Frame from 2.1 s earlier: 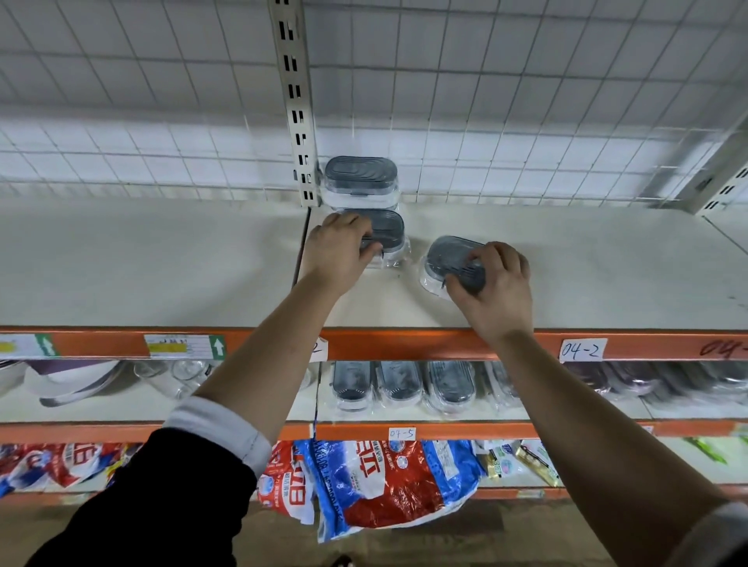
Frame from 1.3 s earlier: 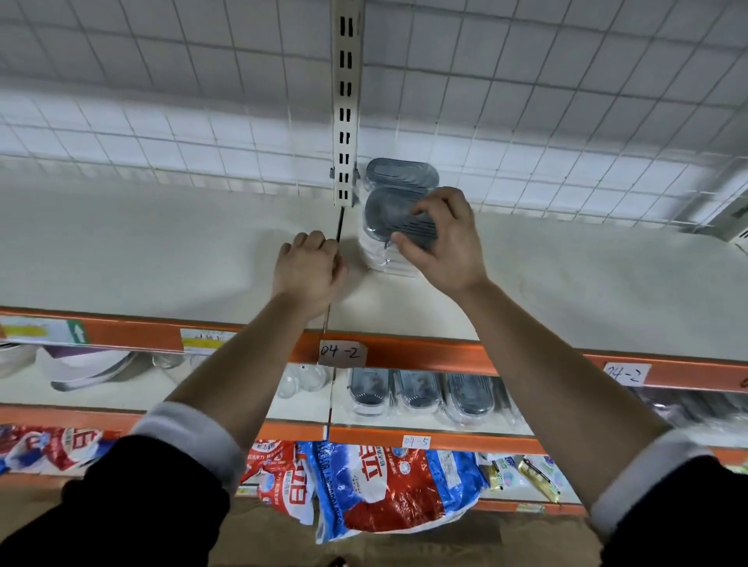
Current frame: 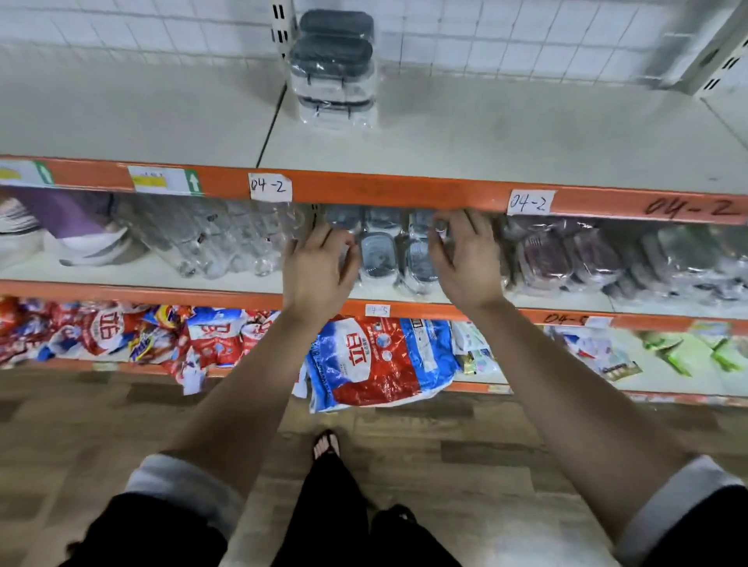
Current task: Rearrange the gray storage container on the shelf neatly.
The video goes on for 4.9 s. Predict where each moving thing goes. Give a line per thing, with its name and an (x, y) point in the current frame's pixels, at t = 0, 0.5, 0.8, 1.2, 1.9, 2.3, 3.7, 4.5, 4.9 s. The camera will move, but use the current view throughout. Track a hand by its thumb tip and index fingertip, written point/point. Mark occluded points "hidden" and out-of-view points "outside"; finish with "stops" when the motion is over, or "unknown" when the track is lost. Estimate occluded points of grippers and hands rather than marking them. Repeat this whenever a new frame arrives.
gray-lidded storage container: (330, 252) (330, 252) (330, 252) (327, 252) (330, 272) (345, 291) (450, 121) (422, 74) (424, 72)
gray-lidded storage container: (378, 257) (378, 257) (378, 257) (372, 250) (385, 271) (428, 291) (532, 126) (528, 119) (526, 122)
left hand: (350, 247)/(347, 248) (340, 289)/(338, 279) (348, 273)/(335, 253) (335, 272)/(322, 265) (335, 298)/(321, 290) (351, 320)/(333, 306) (433, 139)/(440, 119) (415, 81)/(412, 65) (415, 89)/(416, 56)
right hand: (437, 233)/(438, 220) (409, 290)/(413, 278) (383, 289)/(389, 275) (360, 268)/(380, 255) (375, 285)/(394, 273) (416, 316)/(437, 299) (551, 139)/(545, 122) (512, 137)/(543, 118) (513, 134)/(540, 118)

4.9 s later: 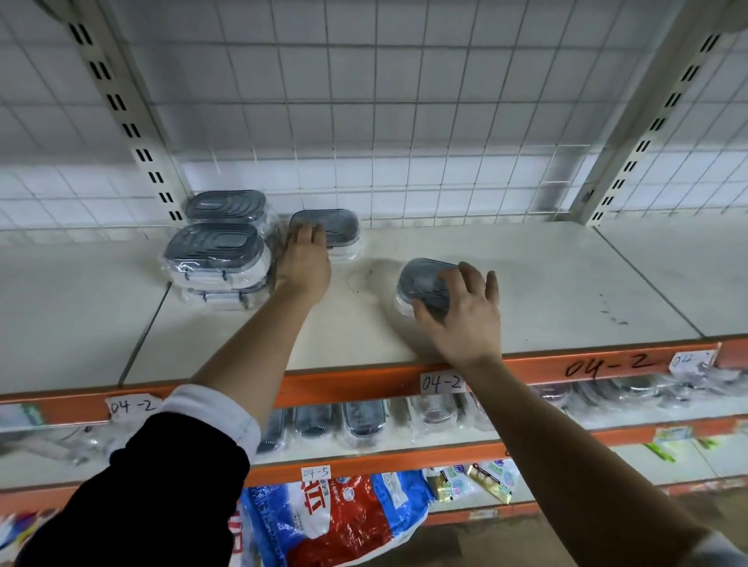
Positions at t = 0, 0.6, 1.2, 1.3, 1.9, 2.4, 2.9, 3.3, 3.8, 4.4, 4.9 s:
gray-lidded storage container: (427, 288) (392, 265) (307, 215) (306, 215) (315, 215) stops
gray-lidded storage container: (272, 429) (272, 429) (272, 429) (272, 429) (272, 429) (272, 429) (272, 429) (272, 429) (256, 444) (265, 536) outside
gray-lidded storage container: (365, 420) (365, 420) (365, 420) (365, 420) (365, 420) (365, 420) (365, 420) (365, 420) (356, 413) (385, 471) (458, 504)
left hand: (316, 252)/(314, 221) (284, 316)/(287, 315) (279, 310)/(281, 316) (280, 310)/(281, 314) (285, 337)/(290, 326) (328, 506)/(328, 476) (304, 484)/(299, 458) (286, 447)/(268, 422) (273, 450)/(262, 437) (294, 517)/(280, 495) (329, 543)/(310, 507)
right hand: (416, 301)/(442, 278) (382, 291)/(412, 258) (307, 229)/(325, 208) (307, 228)/(321, 205) (352, 292)/(357, 265) (396, 449)/(396, 427) (349, 472)/(358, 441) (341, 435)/(362, 407) (350, 428)/(369, 417) (380, 493)/(402, 473) (453, 534)/(474, 499)

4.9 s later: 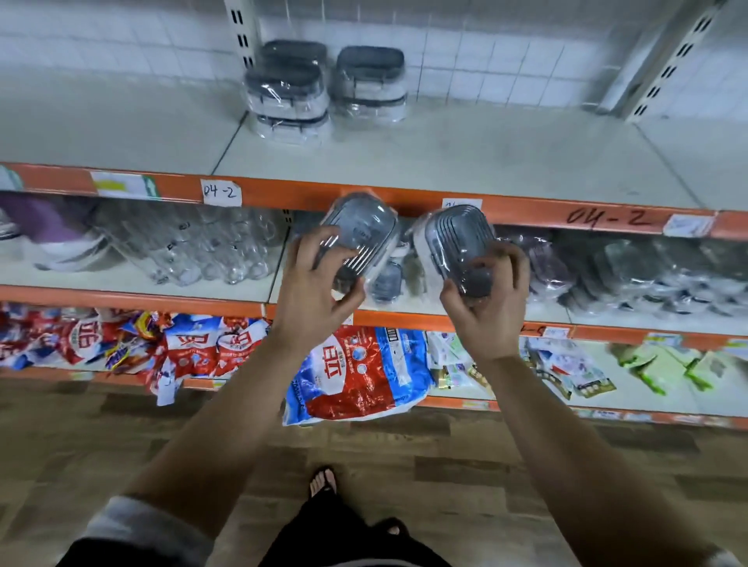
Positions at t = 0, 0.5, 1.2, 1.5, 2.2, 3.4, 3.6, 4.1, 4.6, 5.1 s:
gray-lidded storage container: (359, 236) (380, 161) (377, 115) (371, 114) (366, 133) stops
gray-lidded storage container: (458, 248) (462, 170) (444, 133) (446, 138) (424, 97) (366, 96) stops
left hand: (359, 277)/(348, 255) (370, 182)/(369, 150) (377, 137)/(365, 121) (378, 136)/(363, 110) (326, 133)/(323, 139) (321, 154)/(322, 144) (336, 207)/(336, 204) (328, 285)/(326, 277) (342, 277)/(342, 268) (362, 285)/(348, 272)
right hand: (450, 283)/(470, 269) (468, 184)/(473, 171) (442, 142)/(461, 145) (439, 154)/(462, 144) (414, 115)/(440, 104) (398, 149)/(408, 125) (419, 194)/(423, 180) (416, 289)/(422, 276) (392, 289)/(397, 278) (379, 291)/(389, 285)

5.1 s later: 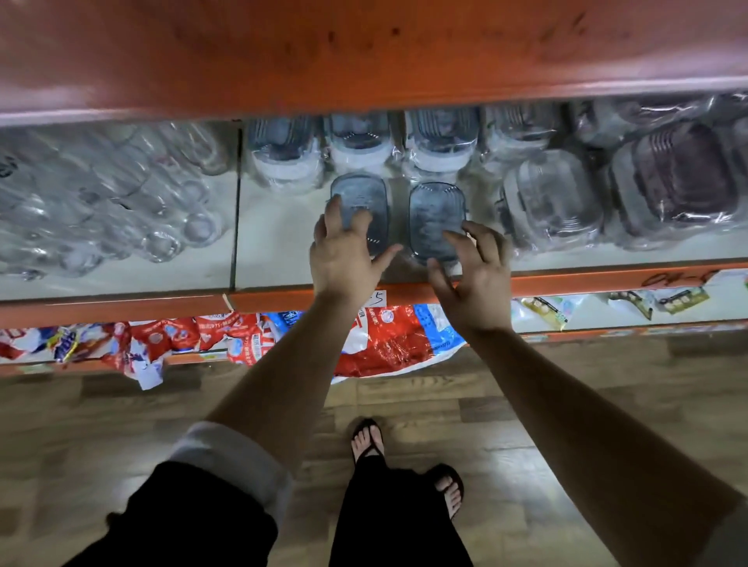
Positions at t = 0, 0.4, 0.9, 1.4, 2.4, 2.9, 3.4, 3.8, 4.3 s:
gray-lidded storage container: (360, 213) (348, 224) (359, 271) (461, 432) hidden hidden hidden hidden hidden
gray-lidded storage container: (437, 222) (438, 222) (480, 249) (719, 376) hidden outside hidden hidden hidden
left hand: (396, 244)/(365, 218) (368, 255)/(348, 239) (383, 309)/(355, 285) (501, 498)/(421, 388) unknown
right hand: (435, 259)/(448, 239) (405, 249)/(429, 221) (458, 283)/(481, 252) (642, 435)/(686, 372) unknown

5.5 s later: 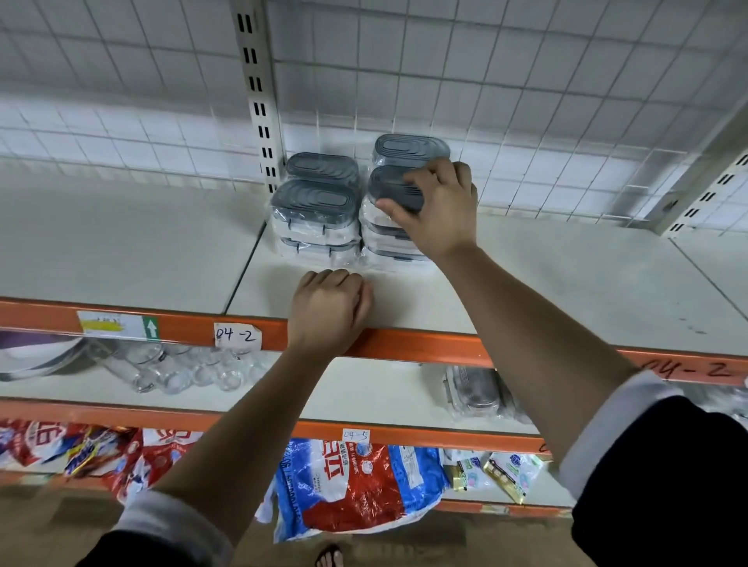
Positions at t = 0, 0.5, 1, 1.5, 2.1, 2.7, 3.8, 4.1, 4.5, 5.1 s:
gray-lidded storage container: (401, 195) (406, 198) (415, 201) stops
gray-lidded storage container: hidden hidden hidden (324, 340) (324, 340) (323, 332) (351, 460) (386, 470) (374, 341) (356, 303)
gray-lidded storage container: hidden hidden hidden (365, 330) (365, 330) (363, 323) (437, 446) (480, 466) (464, 346) (443, 298)
left hand: (359, 282)/(347, 301) (366, 285)/(356, 297) (383, 389)/(376, 379) (340, 424)/(331, 404) (333, 357)/(326, 326) (335, 340)/(324, 326) (362, 476)/(341, 449) (386, 478)/(362, 441) (357, 348)/(345, 319) (364, 310)/(343, 272)
right hand: (379, 200)/(408, 182) (424, 219)/(437, 189) (456, 375)/(454, 353) (400, 444)/(400, 423) (365, 366)/(371, 339) (350, 334)/(366, 318) (422, 474)/(438, 443) (471, 505)/(479, 464) (466, 382)/(467, 341) (457, 296)/(462, 299)

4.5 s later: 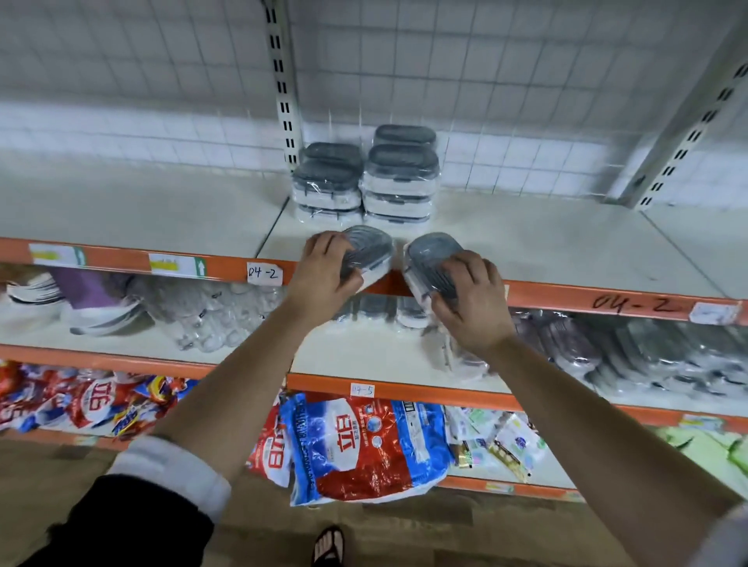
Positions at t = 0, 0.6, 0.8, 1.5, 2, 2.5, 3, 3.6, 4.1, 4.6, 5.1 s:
gray-lidded storage container: (363, 255) (353, 237) (342, 238) (324, 181) (332, 138) (336, 133) (330, 130) stops
gray-lidded storage container: (434, 265) (424, 240) (423, 240) (424, 236) (424, 229) (425, 227) (433, 234) (321, 122) (313, 155) (307, 154) (321, 160)
left hand: (354, 273)/(346, 253) (361, 250)/(346, 224) (350, 254)/(331, 219) (325, 200)/(311, 168) (339, 147)/(330, 124) (337, 150)/(336, 129) (321, 232)/(321, 233) (314, 236)/(315, 240) (313, 236)/(310, 244) (311, 239)/(308, 248) (342, 287)/(345, 276)
right hand: (436, 294)/(441, 270) (436, 241)/(441, 245) (440, 228)/(445, 232) (422, 233)/(436, 235) (422, 235)/(436, 232) (417, 233)/(438, 230) (421, 256)/(442, 229) (311, 149)/(339, 116) (295, 165)/(324, 141) (309, 162)/(324, 145) (408, 260)/(411, 251)

